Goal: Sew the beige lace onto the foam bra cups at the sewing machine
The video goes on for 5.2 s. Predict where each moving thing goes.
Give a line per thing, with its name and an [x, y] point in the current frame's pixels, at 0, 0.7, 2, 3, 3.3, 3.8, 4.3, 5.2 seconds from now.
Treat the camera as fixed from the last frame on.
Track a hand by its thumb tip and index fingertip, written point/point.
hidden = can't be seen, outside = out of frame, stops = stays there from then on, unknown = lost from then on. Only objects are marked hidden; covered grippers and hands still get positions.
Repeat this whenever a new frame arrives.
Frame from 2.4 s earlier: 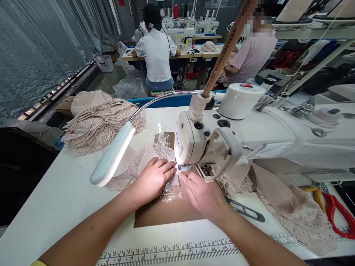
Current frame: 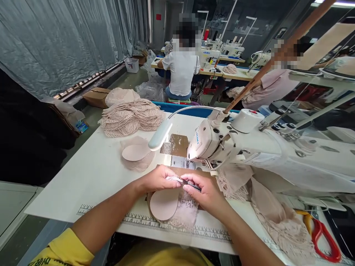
beige lace foam bra cup: [170, 207] [169, 212] [176, 219] [175, 217] [190, 227] [195, 224] stops
beige lace foam bra cup: [136, 154] [136, 154] [136, 154] [136, 154] [148, 174] [150, 188] [154, 201] [156, 201]
black thread snips: [190, 184] [185, 184] [188, 188] [188, 189] [180, 209] [172, 174] [176, 172] [172, 175]
left hand: [182, 186]/[177, 189] [184, 194]/[168, 191] [176, 187]/[174, 191] [163, 173]/[159, 175] [156, 163]/[156, 159] [161, 167]/[159, 170] [170, 181]/[165, 182] [172, 181]/[167, 185]
right hand: [185, 185]/[178, 179] [182, 186]/[178, 187] [180, 188]/[179, 190] [182, 191]/[177, 181] [192, 206]/[186, 210] [168, 175]/[171, 178] [172, 174]/[171, 175] [174, 178]/[172, 181]

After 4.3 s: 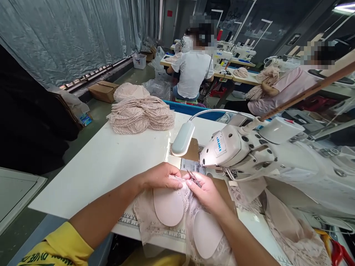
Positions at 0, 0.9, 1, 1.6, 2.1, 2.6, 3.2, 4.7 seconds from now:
beige lace foam bra cup: [166, 207] [169, 207] [169, 207] [170, 209] [170, 210] [171, 212] [166, 202] [168, 207]
black thread snips: [195, 179] [189, 183] [189, 183] [190, 184] [191, 184] [185, 185] [191, 182] [189, 183]
left hand: [183, 186]/[177, 187] [186, 187]/[179, 191] [186, 188]/[179, 191] [186, 192]/[171, 185] [186, 191]/[171, 186] [182, 194]/[180, 190] [174, 184]/[174, 182] [187, 189]/[173, 186]
right hand: [185, 179]/[183, 179] [188, 184]/[184, 186] [188, 185]/[185, 185] [185, 185]/[182, 184] [186, 184]/[184, 185] [182, 187]/[180, 179] [182, 181]/[181, 184] [184, 183]/[183, 184]

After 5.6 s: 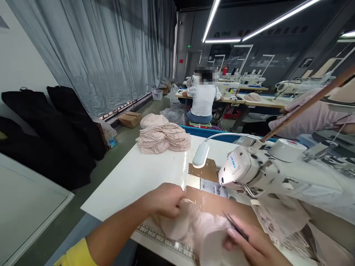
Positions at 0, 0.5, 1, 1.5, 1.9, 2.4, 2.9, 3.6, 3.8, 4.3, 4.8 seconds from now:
beige lace foam bra cup: [215, 244] [156, 167] stops
beige lace foam bra cup: [175, 222] [126, 167] stops
black thread snips: [237, 228] [161, 200] [300, 241] outside outside outside [286, 230] [206, 250] [213, 242] [251, 236] [310, 265]
beige lace foam bra cup: hidden hidden [288, 223] outside outside outside outside outside outside [146, 222] [139, 215]
beige lace foam bra cup: hidden hidden hidden hidden hidden hidden outside [195, 264] [192, 254] [188, 234] [210, 256]
beige lace foam bra cup: [330, 250] [330, 250] [330, 250] [330, 250] [330, 250] outside outside outside stops
left hand: [175, 210]/[176, 208] [133, 177]/[135, 170] [157, 193]/[158, 181] [280, 237]/outside outside outside outside outside/[205, 261] outside/[208, 245] [165, 194]/[168, 185] [211, 252]/[211, 253]
right hand: [227, 227]/[225, 235] [166, 203]/[156, 203] [293, 245]/[285, 230] outside outside outside [288, 234]/[273, 221] [210, 258]/[197, 248] [215, 244]/[202, 235] [248, 234]/[240, 222] [232, 263]/[223, 223]

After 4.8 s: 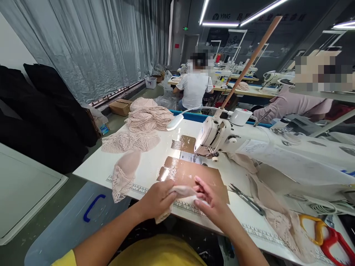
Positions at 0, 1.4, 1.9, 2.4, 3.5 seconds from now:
beige lace foam bra cup: [179, 197] [190, 217] [196, 222] [197, 231] [186, 213]
left hand: [178, 193]/[179, 195] [195, 248]/[210, 219] [171, 202]/[173, 200] [188, 250]/[196, 213] [185, 199]/[183, 207]

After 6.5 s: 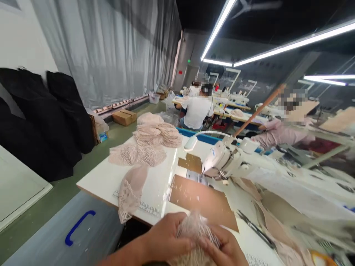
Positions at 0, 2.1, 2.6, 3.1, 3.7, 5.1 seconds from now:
beige lace foam bra cup: [194, 240] hidden hidden [159, 168] [183, 183] [187, 177]
left hand: [199, 244]/[197, 237] [205, 203]/[193, 210] [201, 202]/[191, 211] [173, 157]/[169, 161] [205, 196]/[201, 199] [196, 180]/[202, 177]

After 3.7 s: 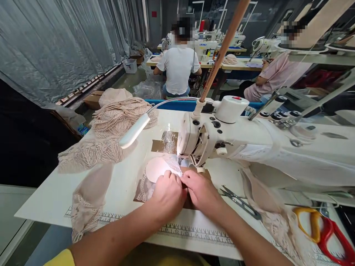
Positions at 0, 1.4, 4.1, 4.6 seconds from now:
beige lace foam bra cup: [90, 199] [90, 199] [184, 241] outside
beige lace foam bra cup: [158, 174] [165, 163] [100, 199] [100, 199]
left hand: [180, 186]/[178, 188] [172, 167]/[180, 161] [125, 232]/[131, 231] outside/[155, 237]
right hand: [189, 185]/[180, 186] [192, 180]/[178, 169] [191, 246]/[193, 236] outside

